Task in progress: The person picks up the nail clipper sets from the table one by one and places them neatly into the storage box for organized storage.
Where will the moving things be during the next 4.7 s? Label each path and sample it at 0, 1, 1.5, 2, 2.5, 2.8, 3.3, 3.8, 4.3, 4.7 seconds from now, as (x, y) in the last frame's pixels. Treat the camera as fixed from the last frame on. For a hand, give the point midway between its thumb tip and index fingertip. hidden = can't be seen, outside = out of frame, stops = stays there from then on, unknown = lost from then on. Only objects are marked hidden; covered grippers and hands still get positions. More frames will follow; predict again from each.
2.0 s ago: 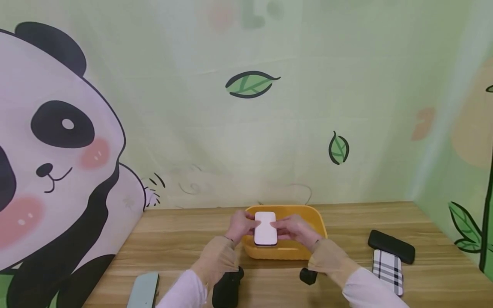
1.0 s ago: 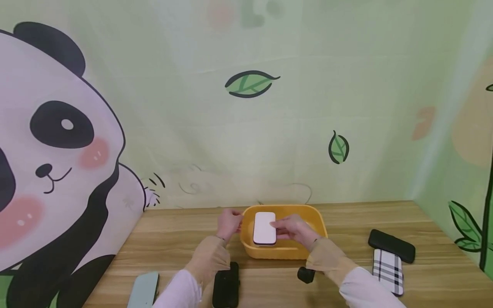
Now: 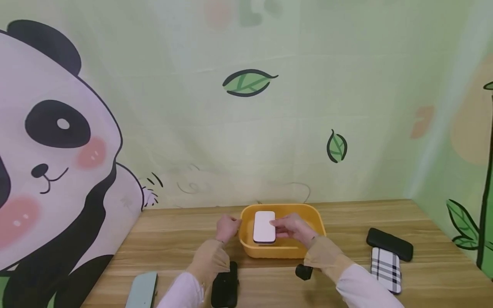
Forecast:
pale pink nail clipper case: (264, 227) (260, 228) (258, 229) (256, 230) stops
right hand: (266, 217) (262, 218) (261, 219) (259, 220) (258, 221) (257, 222) stops

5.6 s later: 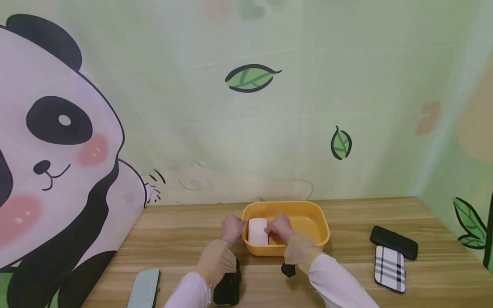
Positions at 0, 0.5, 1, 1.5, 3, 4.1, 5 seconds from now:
left hand: (243, 216) (242, 219) (233, 217) (227, 219) (218, 230) (216, 243) (212, 252)
right hand: (262, 225) (265, 222) (269, 215) (266, 209) (246, 221) (239, 243) (232, 261)

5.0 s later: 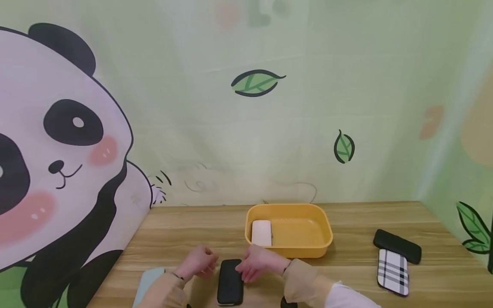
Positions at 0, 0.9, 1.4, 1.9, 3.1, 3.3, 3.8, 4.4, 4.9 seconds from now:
left hand: (217, 252) (223, 260) (223, 262) (223, 264) (221, 262) (221, 263) (220, 263) (219, 260) (219, 257)

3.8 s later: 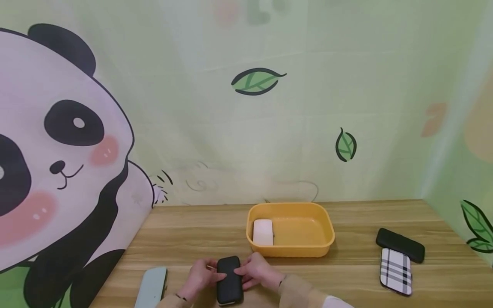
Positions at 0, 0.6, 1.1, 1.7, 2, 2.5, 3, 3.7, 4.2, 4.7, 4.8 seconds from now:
black nail clipper case: (229, 279) (228, 278) (228, 273) (231, 266) (233, 264) (235, 261) (239, 257) (247, 251) (251, 249) (255, 247) (256, 246)
left hand: (221, 262) (220, 260) (220, 256) (223, 249) (226, 248) (227, 246) (231, 241) (239, 236) (241, 233) (245, 231) (246, 231)
right hand: (234, 262) (234, 260) (234, 256) (235, 249) (236, 248) (239, 245) (244, 240) (250, 235) (253, 233) (257, 231) (258, 231)

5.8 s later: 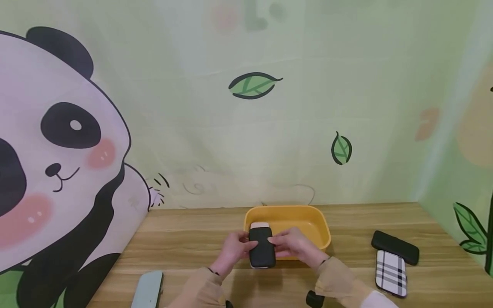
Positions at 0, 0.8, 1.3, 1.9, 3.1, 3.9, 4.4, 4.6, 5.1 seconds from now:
black nail clipper case: (262, 247) (267, 244) (272, 241) (275, 239) (280, 235) (278, 235) (281, 233) stops
left hand: (252, 233) (255, 229) (261, 226) (265, 224) (268, 219) (267, 219) (270, 218) stops
right hand: (264, 232) (269, 230) (274, 227) (277, 226) (281, 223) (279, 223) (282, 221) stops

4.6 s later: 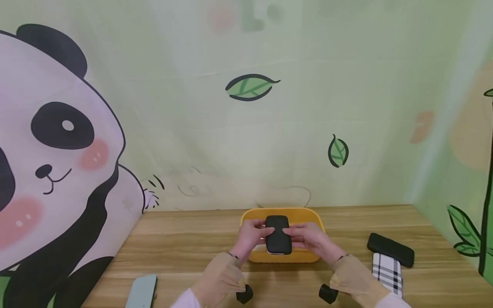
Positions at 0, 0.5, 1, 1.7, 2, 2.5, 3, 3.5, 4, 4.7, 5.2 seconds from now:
left hand: (267, 219) (267, 218) (268, 217) (262, 217) (256, 217) (251, 216) (243, 215) (241, 217) stops

